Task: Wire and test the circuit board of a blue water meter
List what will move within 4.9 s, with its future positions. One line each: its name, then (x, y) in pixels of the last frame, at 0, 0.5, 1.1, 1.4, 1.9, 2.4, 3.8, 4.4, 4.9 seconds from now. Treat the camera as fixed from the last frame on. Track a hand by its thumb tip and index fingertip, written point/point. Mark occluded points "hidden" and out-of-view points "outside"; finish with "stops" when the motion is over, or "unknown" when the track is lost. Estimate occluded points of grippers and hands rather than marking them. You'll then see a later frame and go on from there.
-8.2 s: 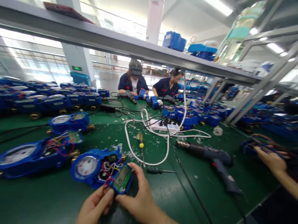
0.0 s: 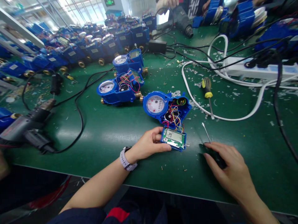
LCD circuit board in blue housing: (174, 139) (174, 138) (179, 139) (178, 139) (181, 139) (182, 139) (174, 140) stops
thin screwdriver with dark green handle: (211, 144) (217, 143) (195, 134) (195, 133) (196, 144) (196, 144) (192, 132) stops
left hand: (173, 149)/(171, 134) (171, 151)/(171, 133) (175, 150)/(175, 133) (176, 150)/(175, 132) (173, 147)/(178, 134) (170, 142)/(179, 135) (169, 129)/(172, 134) (174, 135)/(174, 135) (166, 131)/(168, 136)
right hand: (206, 154)/(204, 146) (211, 148)/(202, 142) (186, 133)/(182, 131) (185, 133)/(181, 132) (187, 129)/(181, 132) (188, 128)/(181, 132) (179, 138)/(177, 134) stops

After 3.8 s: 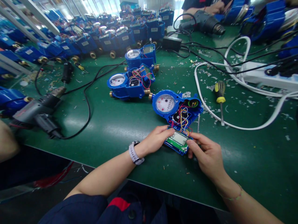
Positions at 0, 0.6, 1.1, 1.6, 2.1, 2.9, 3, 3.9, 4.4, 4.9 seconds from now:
thin screwdriver with dark green handle: (198, 136) (198, 136) (198, 136) (199, 138) (208, 137) (204, 136) stops
left hand: (176, 130)/(179, 136) (181, 137)/(181, 137) (173, 132)/(175, 137) (172, 127)/(167, 141) (172, 147)/(178, 144) (174, 140)/(171, 151) (174, 139)/(170, 152) (185, 156)/(184, 154) (184, 157)/(182, 154) (183, 157)/(182, 155)
right hand: (187, 140)/(184, 136) (187, 140)/(183, 135) (187, 139)/(184, 135) (191, 138)/(186, 133) (198, 138)/(192, 132) (196, 140)/(191, 146) (196, 140)/(190, 143) (196, 138)/(190, 137) stops

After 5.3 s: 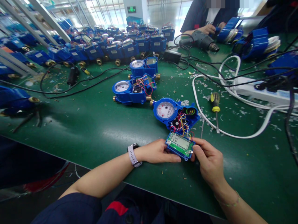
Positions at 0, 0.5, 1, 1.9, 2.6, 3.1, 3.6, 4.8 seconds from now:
left hand: (180, 162)/(183, 156) (180, 162)/(184, 155) (181, 159)/(188, 151) (180, 157)/(173, 159) (181, 155)/(184, 141) (180, 153)/(179, 141) (183, 164)/(185, 148) (182, 162)/(172, 158)

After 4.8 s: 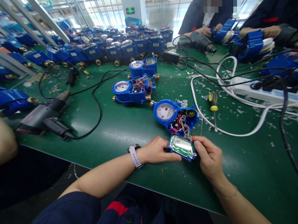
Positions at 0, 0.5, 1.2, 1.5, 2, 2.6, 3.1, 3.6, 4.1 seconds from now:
LCD circuit board in blue housing: (182, 147) (182, 147) (174, 138) (169, 137) (165, 134) (175, 142) (180, 146) stops
thin screwdriver with dark green handle: (201, 139) (200, 139) (196, 142) (190, 147) (189, 147) (195, 140) (200, 138) (203, 138) (199, 139)
left hand: (182, 160)/(172, 157) (181, 160)/(174, 157) (167, 128)/(169, 136) (162, 119)/(165, 135) (160, 117)/(159, 137) (178, 150)/(166, 142) (183, 165)/(185, 150) (174, 139)/(180, 144) (177, 142)/(171, 151)
right hand: (194, 141)/(188, 142) (194, 141)/(188, 142) (191, 148)/(185, 142) (183, 156)/(178, 142) (181, 157)/(175, 142) (186, 147)/(182, 143) (192, 139)/(186, 137) (192, 139)/(189, 141) (190, 137)/(187, 140)

